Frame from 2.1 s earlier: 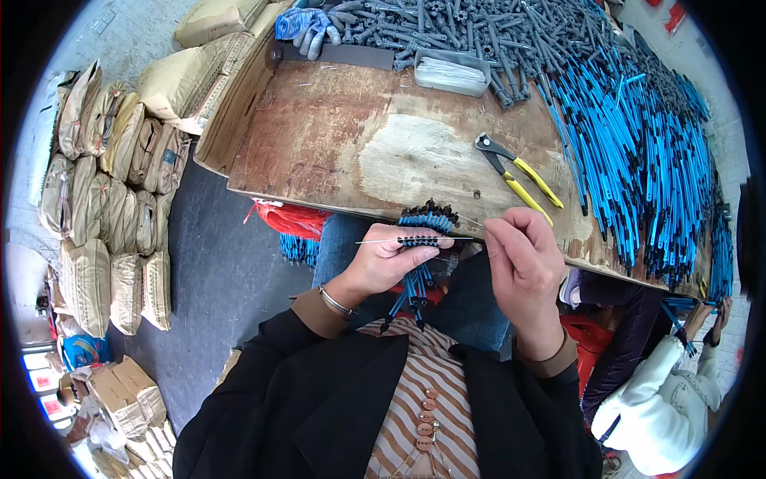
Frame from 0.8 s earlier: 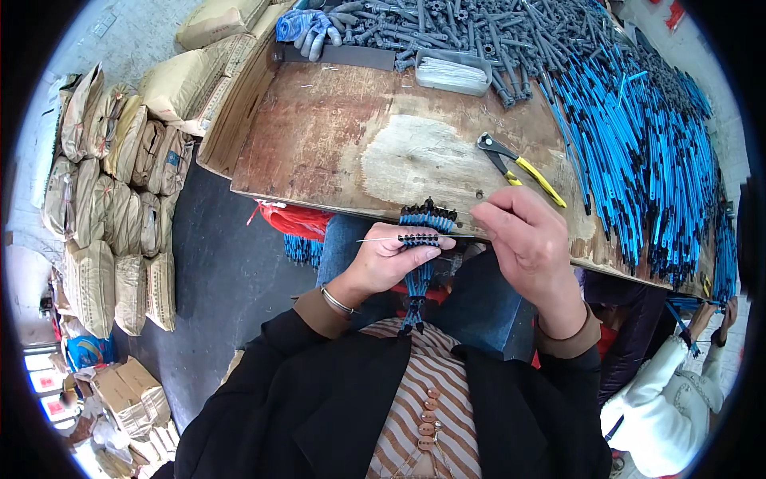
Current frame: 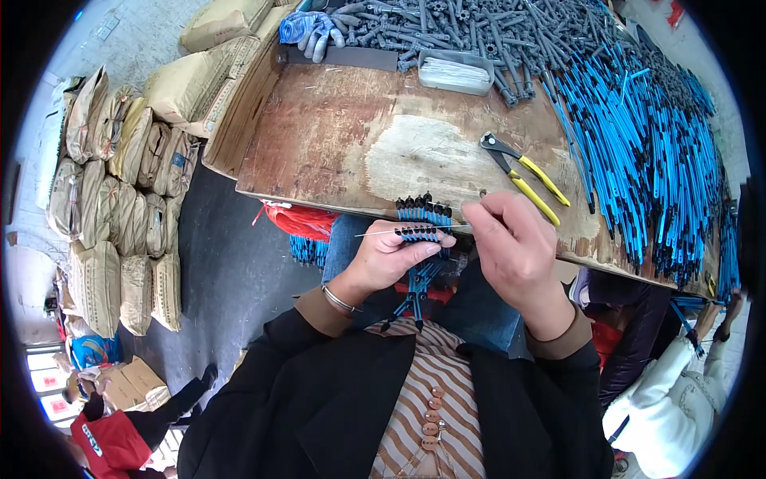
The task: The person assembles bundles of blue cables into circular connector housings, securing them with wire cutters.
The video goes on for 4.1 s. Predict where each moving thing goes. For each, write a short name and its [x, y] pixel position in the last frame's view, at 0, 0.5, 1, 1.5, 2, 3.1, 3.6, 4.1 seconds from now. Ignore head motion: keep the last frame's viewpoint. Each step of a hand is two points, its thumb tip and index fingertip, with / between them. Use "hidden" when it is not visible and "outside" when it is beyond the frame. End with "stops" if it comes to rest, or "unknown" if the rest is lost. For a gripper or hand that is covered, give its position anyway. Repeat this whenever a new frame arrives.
thin metal wire: [452, 224] [458, 219] [459, 211] [447, 210] [429, 208] [415, 208] [408, 206] [401, 207]
right hand: [478, 220]/[474, 207] [475, 220]/[473, 209] [481, 216]/[481, 207] [464, 218]/[463, 203] [450, 225]/[440, 203] [445, 220]/[436, 202] [435, 220]/[427, 205] [429, 221]/[418, 204]

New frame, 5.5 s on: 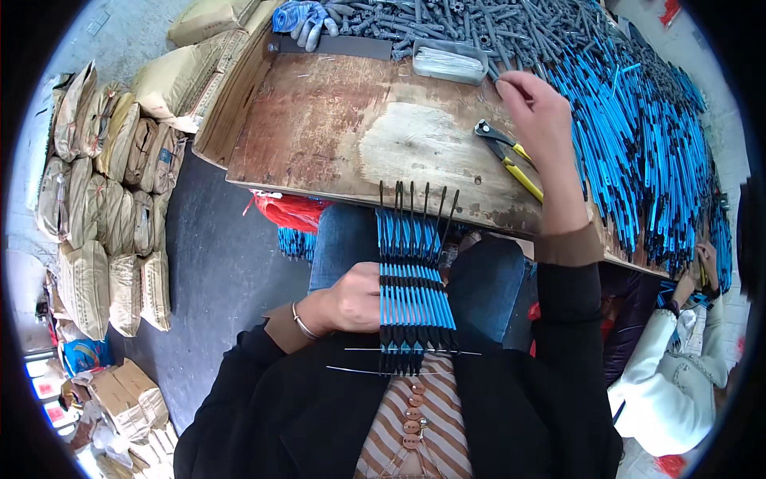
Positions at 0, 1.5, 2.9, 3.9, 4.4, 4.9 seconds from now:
bundle of blue ribs with black joints: [412, 278] [424, 267] [417, 260] stops
thin metal wire: [414, 351] [426, 313] [415, 305] [418, 298] stops
thin metal wire: [492, 77] [492, 203] [467, 177] hidden hidden hidden
left hand: [414, 312]/[432, 301] [410, 297]/[427, 287] [414, 289]/[430, 283] stops
right hand: [506, 86]/[505, 80] [514, 222]/[503, 206] [488, 187]/[476, 177] [495, 196]/[478, 185] [492, 189]/[475, 182] [487, 189]/[467, 180]

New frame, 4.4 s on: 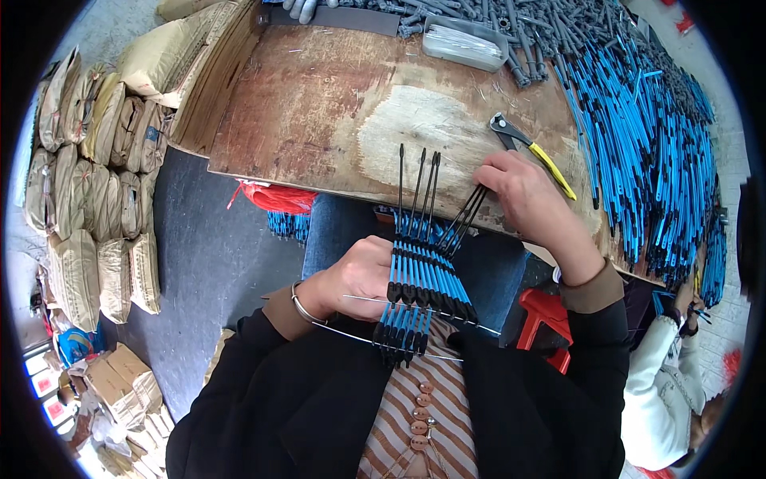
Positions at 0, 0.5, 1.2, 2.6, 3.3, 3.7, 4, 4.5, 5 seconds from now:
bundle of blue ribs with black joints: [424, 263] [424, 263] [424, 259] [419, 248] [414, 245] [412, 241] [410, 236] [412, 360] [414, 283]
thin metal wire: [423, 308] [422, 304] [423, 300] [417, 283] [411, 277] [406, 269] [407, 255] [392, 453] hidden
thin metal wire: hidden hidden hidden hidden [427, 138] [418, 133] [412, 133] [396, 247] hidden
left hand: [416, 301]/[436, 290] [416, 301]/[435, 290] [407, 299]/[424, 289] [417, 283]/[430, 274] [414, 277]/[427, 272] [410, 270]/[422, 269] [414, 264]/[425, 263] [400, 387]/[418, 391] [423, 299]/[432, 291]
right hand: [504, 189]/[486, 180] [498, 189]/[478, 177] [489, 188]/[475, 178] [470, 173]/[446, 164] [464, 168]/[446, 161] [456, 159]/[436, 153] [445, 153]/[414, 146] [443, 270]/[415, 264] [432, 298]/[413, 274]

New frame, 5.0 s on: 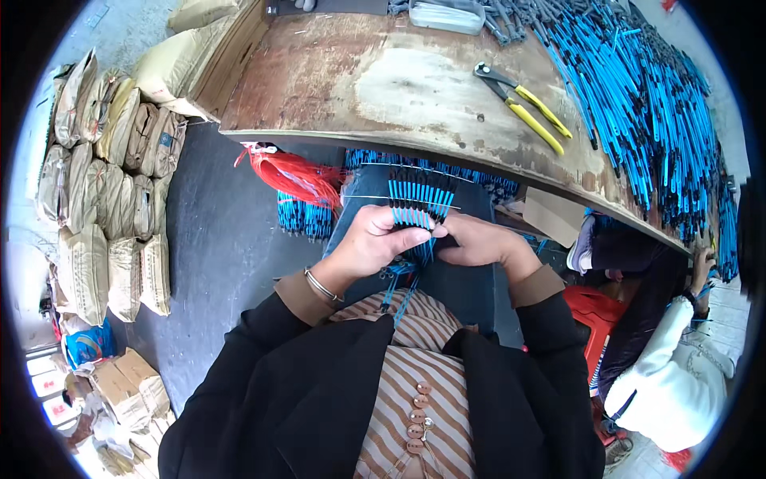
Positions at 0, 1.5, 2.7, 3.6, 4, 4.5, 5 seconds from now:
bundle of blue ribs with black joints: [418, 228] [428, 187] [439, 196] [430, 192] [423, 193] [418, 190] [417, 188]
gray round plastic housing: hidden hidden hidden outside [389, 117] [379, 123] [388, 127]
left hand: [427, 235]/[435, 227] [400, 144]/[401, 123] outside outside [373, 114]/[387, 85] [364, 125]/[376, 98] [372, 139]/[383, 102]
right hand: [440, 253]/[417, 225] [412, 184]/[429, 171] [417, 194]/[439, 182] [412, 189]/[431, 181] [407, 189]/[426, 174] [403, 186]/[422, 171] [403, 185]/[421, 169]

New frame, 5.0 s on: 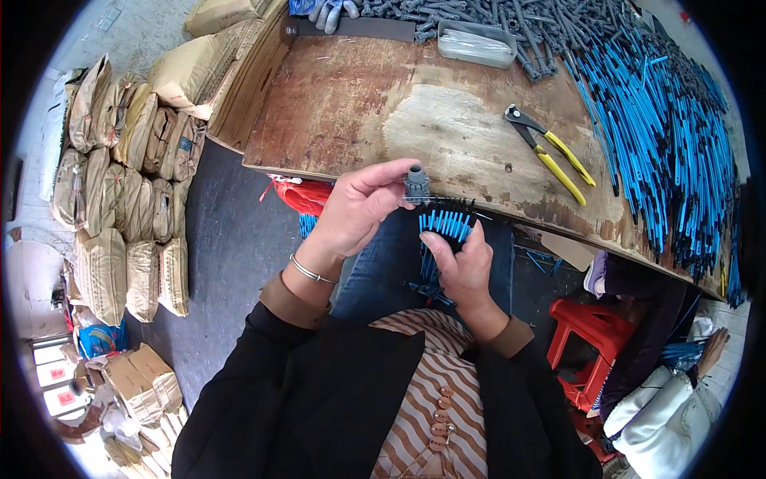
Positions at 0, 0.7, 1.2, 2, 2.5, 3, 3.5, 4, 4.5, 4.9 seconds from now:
bundle of blue ribs with black joints: [442, 237] [442, 236] [438, 240] [432, 239] [426, 245] [429, 249] [421, 251] [423, 260] [418, 241] [416, 242]
gray round plastic housing: [416, 184] [417, 187] [414, 195] [413, 201] [405, 206] [413, 207] [400, 208] [408, 219] [412, 168] [393, 189]
left hand: [401, 200]/[412, 155] [419, 216]/[416, 163] [413, 224]/[413, 177] [409, 230]/[412, 184] [405, 233]/[410, 186] [409, 233]/[417, 186] [397, 232]/[408, 192] [399, 246]/[418, 205] [400, 184]/[401, 165] [403, 206]/[394, 180]
right hand: [428, 234]/[446, 217] [418, 238]/[446, 217] [421, 236]/[444, 217] [420, 234]/[440, 214] [422, 237]/[433, 222] [420, 238]/[434, 223] [419, 239]/[427, 225] [420, 241]/[427, 238] [422, 208]/[435, 212] [408, 229]/[424, 222]

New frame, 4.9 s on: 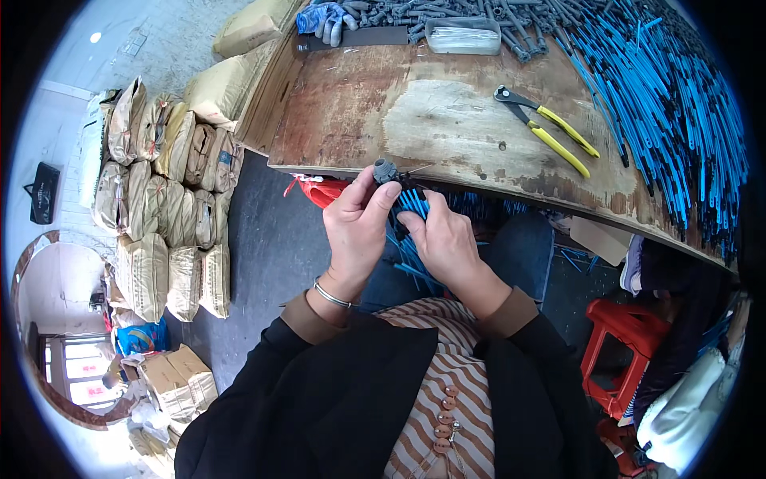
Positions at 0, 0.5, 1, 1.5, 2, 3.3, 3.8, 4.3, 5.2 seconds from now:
bundle of blue ribs with black joints: [412, 222] [394, 236] [398, 248] [397, 252] [398, 269] [402, 261] [423, 255] [457, 268] [452, 265]
yellow-handled wire cutters: [543, 123] [543, 123] [543, 123] [543, 123] [543, 123] [543, 123] [543, 123] [543, 123] [574, 173]
gray round plastic housing: [385, 172] [365, 188] [369, 200] [366, 192] [363, 213] [371, 209] [396, 212] [411, 192] [408, 190]
left hand: [395, 187]/[387, 165] [376, 208]/[371, 183] [383, 218]/[381, 186] [394, 210]/[383, 177] [395, 234]/[385, 196] [397, 213]/[396, 207] [420, 219]/[413, 219] [438, 201]/[436, 198] [433, 196]/[433, 189]
right hand: [404, 211]/[421, 205] [390, 219]/[404, 214] [404, 232]/[410, 223] [391, 224]/[405, 222] [397, 245]/[406, 238] [415, 238]/[418, 229] [430, 248]/[439, 244] [521, 184]/[533, 166] [539, 179]/[550, 132]

